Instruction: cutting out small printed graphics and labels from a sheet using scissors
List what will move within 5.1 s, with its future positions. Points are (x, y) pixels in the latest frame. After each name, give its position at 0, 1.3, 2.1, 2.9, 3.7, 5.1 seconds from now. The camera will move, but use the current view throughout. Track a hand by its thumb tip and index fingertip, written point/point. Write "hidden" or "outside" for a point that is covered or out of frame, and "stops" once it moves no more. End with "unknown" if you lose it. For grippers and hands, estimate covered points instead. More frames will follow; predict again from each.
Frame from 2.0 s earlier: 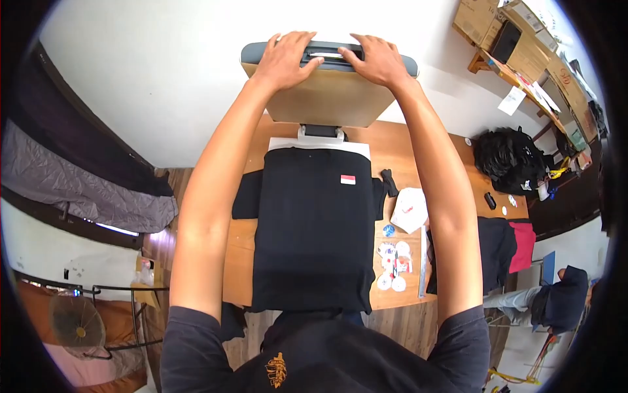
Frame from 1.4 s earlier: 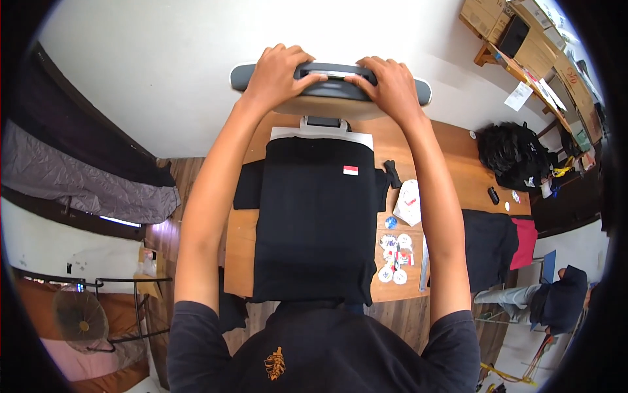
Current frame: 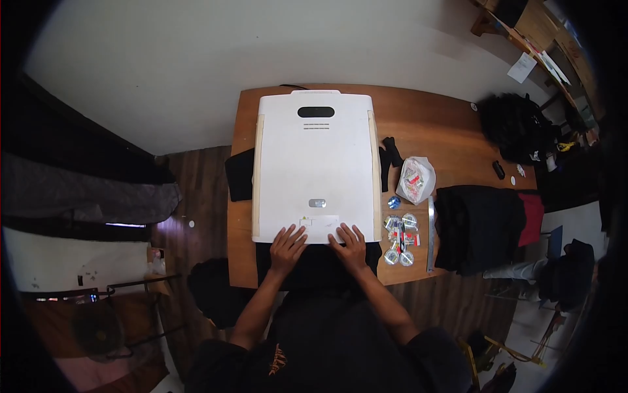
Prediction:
white bag of paper scraps: (415, 180) (415, 180) (415, 180) (415, 173) (353, 198) (361, 200)
left hand: (300, 243)/(300, 236) (311, 239)/(304, 228) (298, 235)/(282, 219) (301, 225)/(287, 215) (304, 220)/(295, 208) (297, 223)/(287, 213)
right hand: (327, 244)/(326, 235) (332, 204)/(330, 206) (340, 192)/(331, 208) (399, 190)/(394, 191) (340, 218)/(328, 225) (388, 229)/(394, 221)

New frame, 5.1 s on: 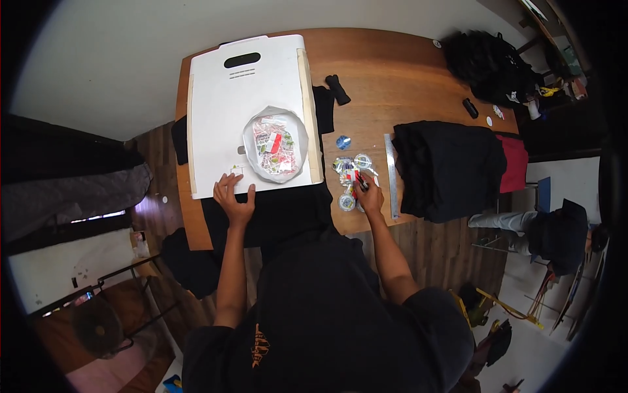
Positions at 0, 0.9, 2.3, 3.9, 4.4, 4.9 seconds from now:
small black scissors: (361, 181) (349, 159) (305, 170) stops
red and white flag label: (350, 176) (330, 154) (286, 154) (292, 158) stops
left hand: (248, 182)/(236, 173) (310, 161)/(298, 139) (281, 160)/(273, 146) (287, 163)/(279, 149) stops
right hand: (351, 180)/(358, 171) (325, 163)/(333, 144) (311, 171)/(296, 179) (313, 171)/(301, 182) unknown

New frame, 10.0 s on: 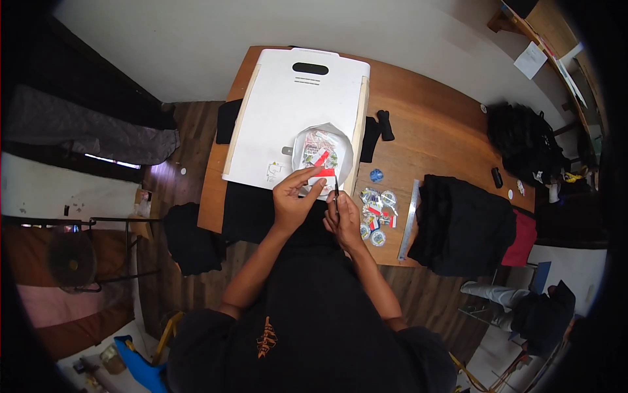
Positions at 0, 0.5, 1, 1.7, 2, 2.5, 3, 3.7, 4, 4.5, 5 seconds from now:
small black scissors: (337, 190) (337, 189) (337, 188) (338, 188) (336, 190) (333, 191) (348, 181) (349, 187) (332, 189) (330, 194) (329, 194)
right hand: (339, 192)/(324, 200) (338, 192)/(324, 201) (339, 191)/(324, 200) (339, 189)/(325, 197) (338, 193)/(323, 201) (336, 193)/(321, 201) (349, 176)/(334, 177) (324, 184)/(327, 189) (331, 189)/(317, 190) (334, 195)/(316, 201) (331, 196)/(315, 202)

